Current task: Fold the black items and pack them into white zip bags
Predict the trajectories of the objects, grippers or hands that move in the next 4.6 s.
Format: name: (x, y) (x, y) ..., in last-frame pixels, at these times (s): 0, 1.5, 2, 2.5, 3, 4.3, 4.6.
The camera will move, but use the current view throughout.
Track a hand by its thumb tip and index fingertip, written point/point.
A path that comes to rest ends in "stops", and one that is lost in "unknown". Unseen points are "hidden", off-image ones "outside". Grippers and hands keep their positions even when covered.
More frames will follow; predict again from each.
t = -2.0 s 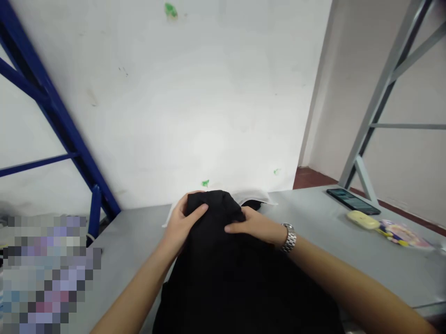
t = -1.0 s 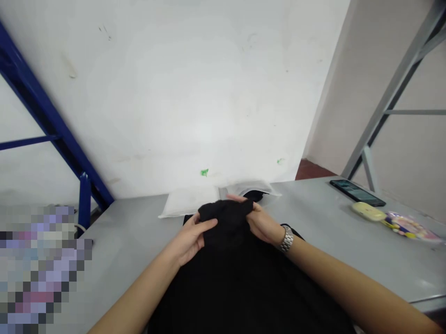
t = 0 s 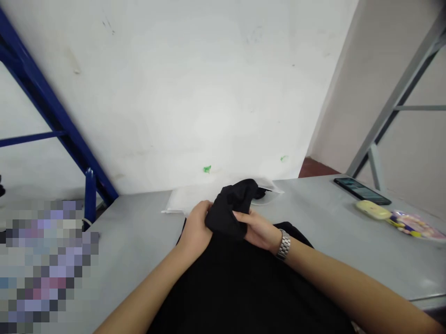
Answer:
black fabric item: (230, 209) (253, 176) stops
black fabric item: (233, 288) (233, 288) (233, 288) (242, 301) (239, 262) (196, 289) (199, 281)
white zip bag: (199, 199) (245, 182) (254, 185) stops
right hand: (233, 212)/(228, 207) (250, 175)/(252, 170) outside/(309, 331) (304, 248)/(302, 258) (284, 230)/(281, 220) (182, 277)/(160, 274) (193, 264)/(184, 251)

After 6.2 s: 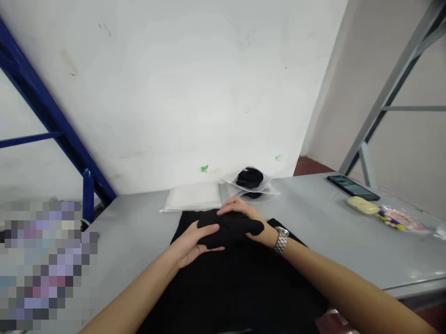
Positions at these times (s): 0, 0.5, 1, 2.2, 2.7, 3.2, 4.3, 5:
black fabric item: (229, 228) (240, 199) (230, 209) (233, 211) (232, 222) (221, 227) (246, 176) (252, 169)
white zip bag: (193, 196) (190, 196) (200, 199) (211, 212) (223, 211) (227, 218) (243, 176) (250, 172)
left hand: (213, 217)/(218, 216) (203, 206)/(204, 209) (198, 214)/(199, 219) (221, 230)/(222, 239) (232, 244)/(240, 251) (215, 225)/(213, 233) (222, 232)/(223, 218) unknown
right hand: (230, 222)/(222, 210) (236, 200)/(232, 193) (231, 203)/(225, 201) (227, 207)/(225, 202) (230, 208)/(222, 203) (221, 214)/(217, 213) (245, 160)/(241, 162) (313, 323)/(282, 298)

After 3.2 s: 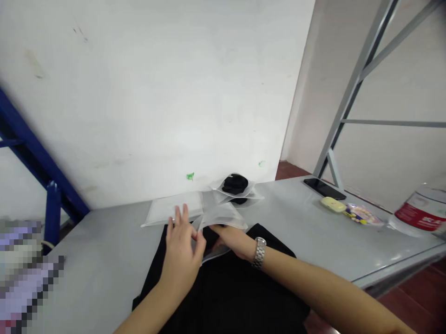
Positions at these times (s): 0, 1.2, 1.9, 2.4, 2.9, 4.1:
black fabric item: (208, 238) (232, 183) (237, 176) stops
black fabric item: (226, 292) (226, 292) (226, 292) (226, 287) (227, 275) (267, 299)
white zip bag: (213, 227) (228, 183) (235, 179) stops
left hand: (201, 236)/(199, 244) (209, 243)/(209, 228) unknown
right hand: (207, 224)/(203, 223) (230, 167)/(226, 169) (299, 325)/(270, 305) (265, 236)/(260, 231) (272, 224)/(268, 224) (298, 257)/(292, 252)

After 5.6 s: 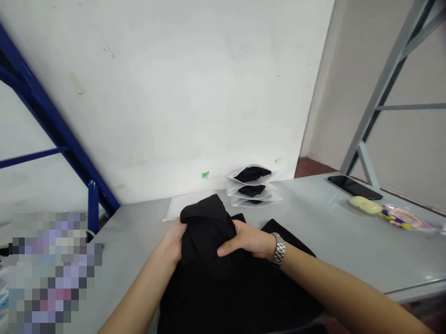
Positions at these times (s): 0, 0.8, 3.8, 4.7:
black fabric item: (208, 234) (228, 223) (251, 170) (255, 174)
black fabric item: (237, 297) (237, 297) (237, 297) (238, 286)
white zip bag: (183, 204) (183, 204) (241, 172) (252, 173)
left hand: (205, 210)/(213, 206) (216, 220)/(219, 216) (222, 230)/(218, 212) (160, 309)/(168, 301)
right hand: (220, 258)/(209, 238) (230, 223)/(229, 211) (244, 160)/(242, 161) (303, 277)/(295, 273)

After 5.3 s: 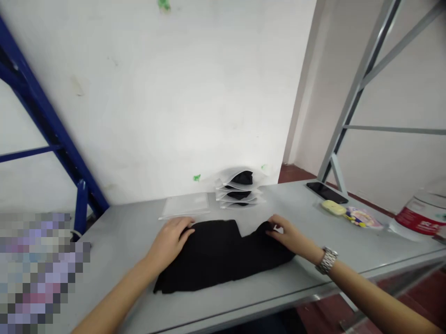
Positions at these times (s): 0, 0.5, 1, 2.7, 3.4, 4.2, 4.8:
black fabric item: (223, 254) (234, 265) (228, 293) (221, 244) (223, 229) (221, 247) (232, 253)
white zip bag: (185, 205) (185, 205) (185, 205) (185, 205) (186, 204) (183, 224) (188, 223)
left hand: (192, 235)/(195, 233) (208, 304)/(212, 269) (207, 290)/(218, 263) (222, 236)/(217, 208) (182, 215)/(185, 216) (198, 219)/(199, 227) (205, 226)/(207, 234)
right hand: (273, 234)/(270, 233) (288, 259)/(277, 239) (265, 245)/(258, 244) (217, 223)/(213, 226) (221, 215)/(216, 217) (212, 234)/(213, 235) (226, 238)/(230, 239)

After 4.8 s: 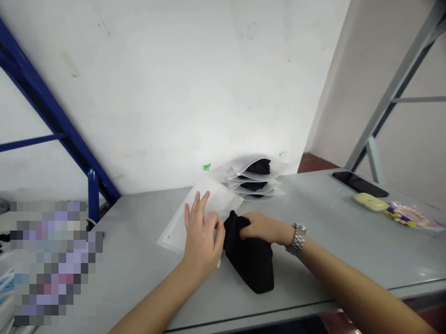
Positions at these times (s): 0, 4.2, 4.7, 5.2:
black fabric item: (249, 253) (251, 212) (253, 200) (249, 204)
white zip bag: (199, 218) (225, 233) (183, 209) (192, 206)
left hand: (218, 223)/(220, 232) (205, 205)/(195, 214) (169, 199)/(159, 205) (181, 223)/(177, 214)
right hand: (242, 236)/(247, 237) (234, 213)/(232, 211) (262, 185)/(255, 184) (255, 190)/(249, 191)

